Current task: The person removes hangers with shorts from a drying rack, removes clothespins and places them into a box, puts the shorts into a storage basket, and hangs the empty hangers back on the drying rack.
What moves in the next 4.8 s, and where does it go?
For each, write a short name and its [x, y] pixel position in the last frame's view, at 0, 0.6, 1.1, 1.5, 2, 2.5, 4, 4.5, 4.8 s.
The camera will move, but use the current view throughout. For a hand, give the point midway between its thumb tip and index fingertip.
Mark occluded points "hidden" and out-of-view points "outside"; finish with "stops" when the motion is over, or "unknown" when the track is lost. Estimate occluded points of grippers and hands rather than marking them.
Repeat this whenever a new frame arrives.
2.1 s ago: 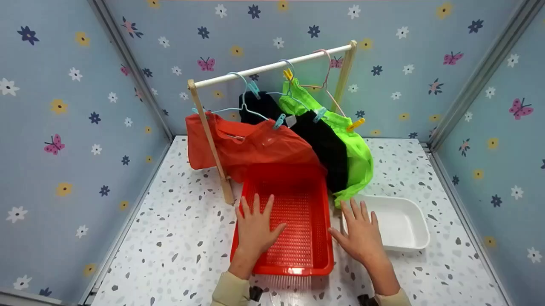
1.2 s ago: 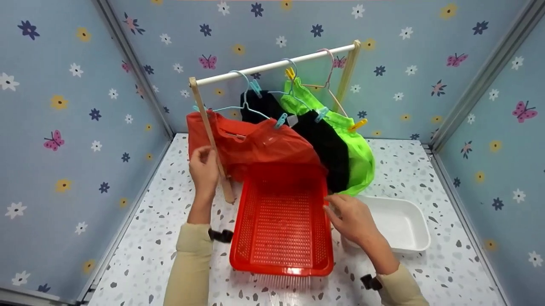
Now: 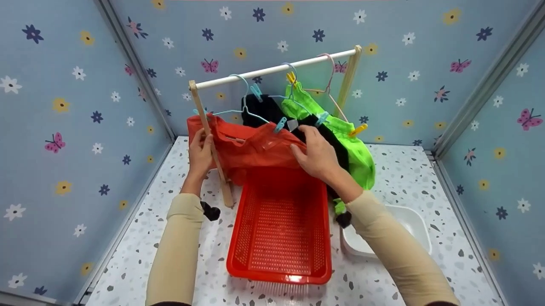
orange-red shorts: [251, 150] [246, 149] [247, 148] [272, 147] [296, 170] [292, 203] [291, 213] [274, 221] [267, 218]
light blue wire hanger: [244, 113] [241, 114] [237, 113] [260, 103] [292, 130] [290, 170] [292, 188] [280, 193] [275, 187]
blue clothespin: [280, 125] [275, 130] [272, 127] [301, 119] [345, 145] [342, 178] [339, 198] [326, 201] [318, 193]
blue clothespin: [197, 112] [197, 112] [195, 109] [216, 98] [235, 122] [234, 169] [239, 184] [222, 191] [213, 190]
left hand: [205, 127] [205, 128] [205, 127] [205, 126] [204, 126] [205, 129] [236, 184] [217, 193] [209, 190]
right hand: [288, 133] [269, 134] [264, 134] [293, 129] [334, 156] [332, 187] [329, 204] [313, 206] [315, 190]

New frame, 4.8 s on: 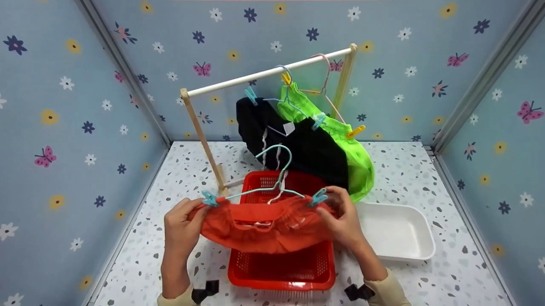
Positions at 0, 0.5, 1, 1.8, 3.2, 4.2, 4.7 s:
orange-red shorts: [267, 226] [276, 232] [279, 234] [289, 230] [288, 234] stops
light blue wire hanger: [274, 194] [285, 202] [288, 205] [296, 207] stops
blue clothespin: [318, 198] [326, 211] [328, 215] [348, 214] [370, 222] [368, 222] [365, 226]
blue clothespin: [209, 200] [223, 203] [228, 206] [239, 206] [235, 209] stops
left hand: [206, 200] [217, 203] [221, 206] [230, 205] [228, 209] stops
right hand: [315, 195] [323, 201] [328, 204] [352, 204] [364, 208] [361, 209] [364, 200]

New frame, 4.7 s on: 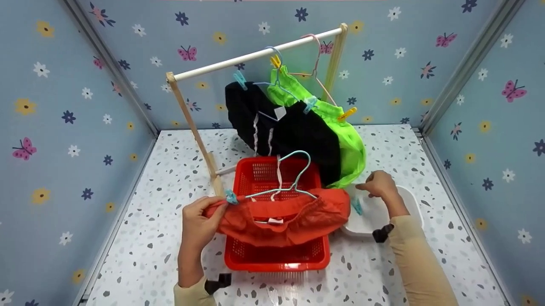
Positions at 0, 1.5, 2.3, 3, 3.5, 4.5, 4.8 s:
light blue wire hanger: [288, 194] [303, 195] [341, 204] [344, 201] [325, 192] [314, 195] [313, 196]
blue clothespin: [232, 197] [248, 196] [289, 205] [290, 207] [318, 201] [390, 182] [386, 183]
left hand: [221, 199] [233, 196] [264, 199] [256, 207] [245, 207] [233, 206] [234, 207]
right hand: [355, 182] [323, 204] [278, 204] [285, 206] [318, 197] [382, 171] [377, 173]

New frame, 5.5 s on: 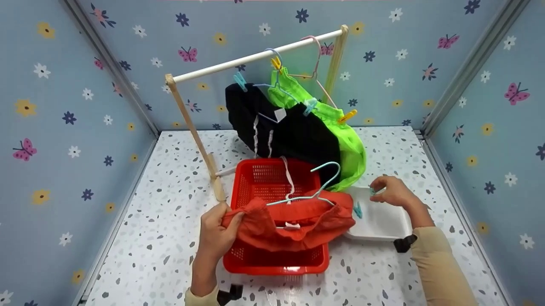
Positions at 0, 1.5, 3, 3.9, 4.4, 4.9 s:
orange-red shorts: [288, 224] [289, 225] [288, 226] [265, 233] [259, 234] [256, 223]
light blue wire hanger: [311, 201] [310, 200] [295, 195] [263, 200] [257, 202] [231, 196]
blue clothespin: [376, 191] [363, 203] stops
left hand: [232, 213] [231, 211] [225, 209] [233, 205] [223, 206] [196, 204]
right hand: [365, 189] [358, 185] [330, 201] [298, 201] [298, 199] [319, 183]

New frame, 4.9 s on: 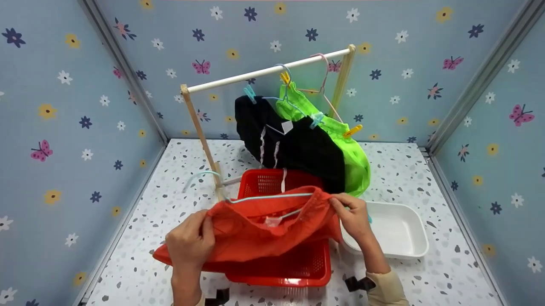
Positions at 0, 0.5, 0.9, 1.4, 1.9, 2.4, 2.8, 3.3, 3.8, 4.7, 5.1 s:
orange-red shorts: [260, 231] [260, 233] [262, 232] [267, 233] [276, 230] [281, 222] [281, 222] [280, 222] [282, 225] [281, 227] [279, 230]
light blue wire hanger: [237, 204] [221, 198] [238, 197] [262, 202] [292, 199] [311, 196] [321, 198] [333, 199] [347, 197] [349, 193] [326, 194]
left hand: [202, 210] [190, 207] [204, 204] [225, 203] [262, 190] [284, 182] [290, 183] [284, 186] [266, 185] [256, 188] [216, 166]
right hand: [323, 195] [319, 197] [327, 198] [352, 199] [359, 209] [368, 212] [383, 215] [394, 216] [407, 217] [412, 216] [395, 214]

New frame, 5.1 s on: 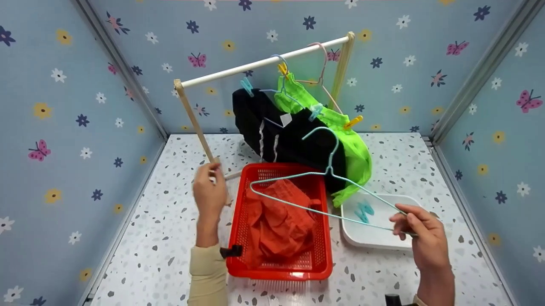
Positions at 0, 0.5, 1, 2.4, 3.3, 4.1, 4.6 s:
light blue wire hanger: [326, 188] [309, 164] [282, 157] [235, 127] [216, 134] [208, 142] [208, 142]
left hand: [214, 162] [182, 124] [191, 115] stops
right hand: [396, 206] [372, 204] [340, 197] [267, 159] [247, 172] [277, 177] [322, 135]

